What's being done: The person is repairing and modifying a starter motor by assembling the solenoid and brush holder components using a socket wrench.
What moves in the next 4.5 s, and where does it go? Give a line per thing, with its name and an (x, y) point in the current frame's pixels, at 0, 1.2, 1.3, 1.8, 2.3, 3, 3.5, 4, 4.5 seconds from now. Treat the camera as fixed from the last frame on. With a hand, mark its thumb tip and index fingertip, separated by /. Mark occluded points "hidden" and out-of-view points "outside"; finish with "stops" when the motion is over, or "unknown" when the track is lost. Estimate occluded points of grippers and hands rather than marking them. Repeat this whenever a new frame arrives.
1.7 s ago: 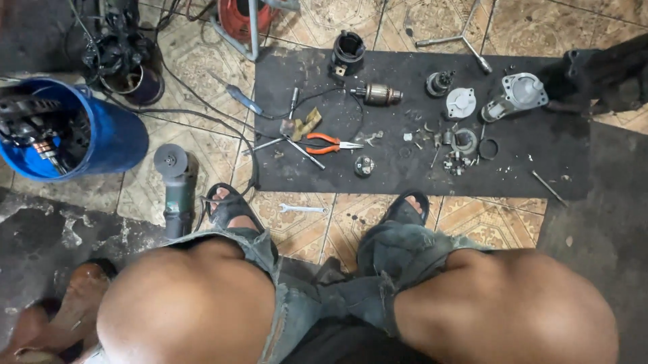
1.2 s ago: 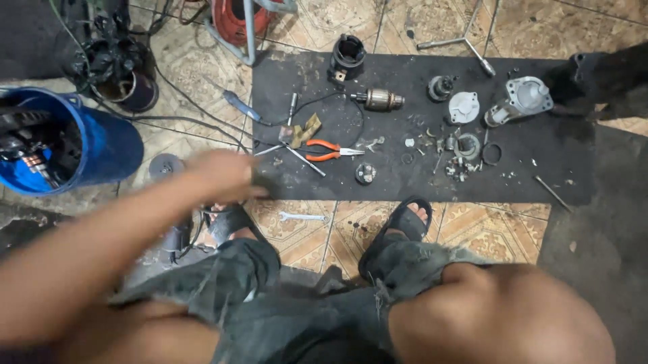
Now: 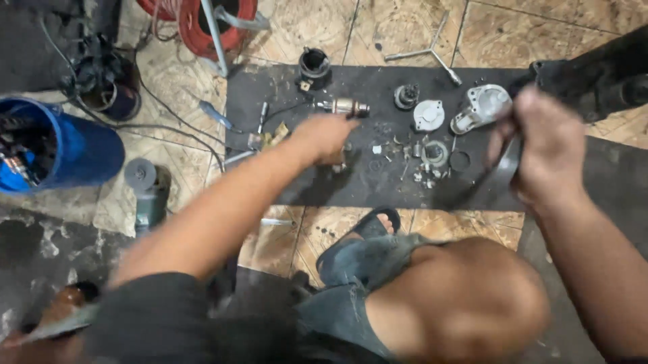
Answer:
claw hammer with black handle: (506, 164) (250, 20) (256, 20) (269, 23) (276, 39) (270, 47) (269, 77) (256, 76) (253, 79)
cylindrical metal solenoid body: (341, 164) (335, 153) (334, 154) (333, 155) (334, 157) (332, 158) (333, 155) (327, 145) (326, 155)
left hand: (337, 147)/(349, 131) (295, 143)/(290, 137) (295, 145)/(290, 140) (296, 147)/(291, 142) (298, 153)/(292, 150) (296, 153)/(289, 154) (297, 160)/(287, 162) (278, 151)/(272, 158) (283, 152)/(274, 157)
right hand: (527, 97)/(511, 118) (327, 150)/(339, 147) (325, 149)/(338, 149) (330, 153)/(339, 148) (330, 154)/(339, 151) (329, 154)/(337, 152) (331, 150)/(337, 150) (312, 152)/(334, 135) (320, 160)/(338, 148)

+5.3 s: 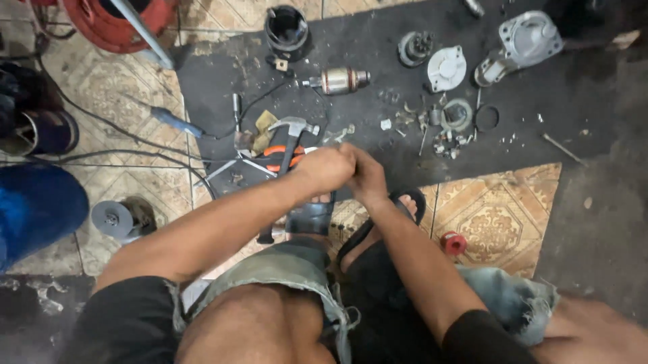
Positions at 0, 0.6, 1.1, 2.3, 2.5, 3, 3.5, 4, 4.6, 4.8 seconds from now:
cylindrical metal solenoid body: (347, 169) (336, 164) stops
black solenoid cap with terminals: (287, 143) (256, 129) (252, 99) stops
left hand: (342, 170)/(335, 175) (268, 147)/(247, 125) (290, 156)/(287, 144) (293, 163)/(293, 143) (294, 160)/(294, 141) (297, 158)/(295, 141) (297, 157)/(298, 143) (299, 156)/(301, 145) (299, 163)/(299, 160) (295, 149)/(293, 140)
right hand: (336, 174)/(341, 155) (322, 184)/(335, 150) (329, 184)/(338, 152) (323, 181)/(335, 156) (322, 181)/(335, 157) (323, 181)/(334, 157) (322, 180)/(334, 156) (323, 177)/(332, 153) (327, 183)/(333, 156) (326, 182)/(332, 156)

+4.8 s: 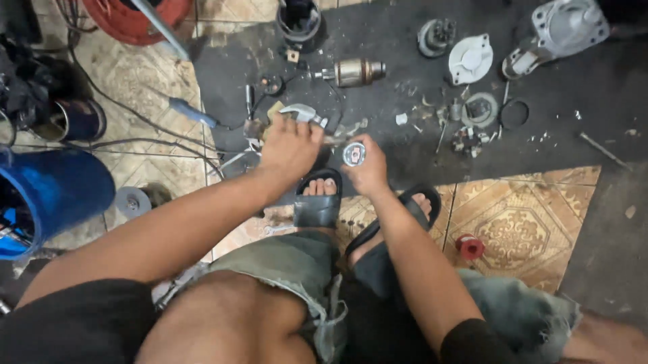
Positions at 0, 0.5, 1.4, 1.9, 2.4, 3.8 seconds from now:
black solenoid cap with terminals: (271, 85) (271, 85) (271, 85) (271, 85) (271, 85) (272, 109)
orange-handled needle-nose pliers: (314, 141) (317, 147) (320, 150) (313, 150) (283, 173) (278, 181)
left hand: (311, 136)/(309, 126) (310, 144)/(310, 133) (313, 149)/(310, 138) (301, 153)/(308, 145) (285, 175)/(283, 166) (282, 120)/(268, 98)
right hand: (343, 171)/(351, 144) (342, 165)/(347, 141) (342, 164)/(349, 144) (344, 173)/(347, 147) (341, 175)/(351, 148) (353, 177)/(366, 138)

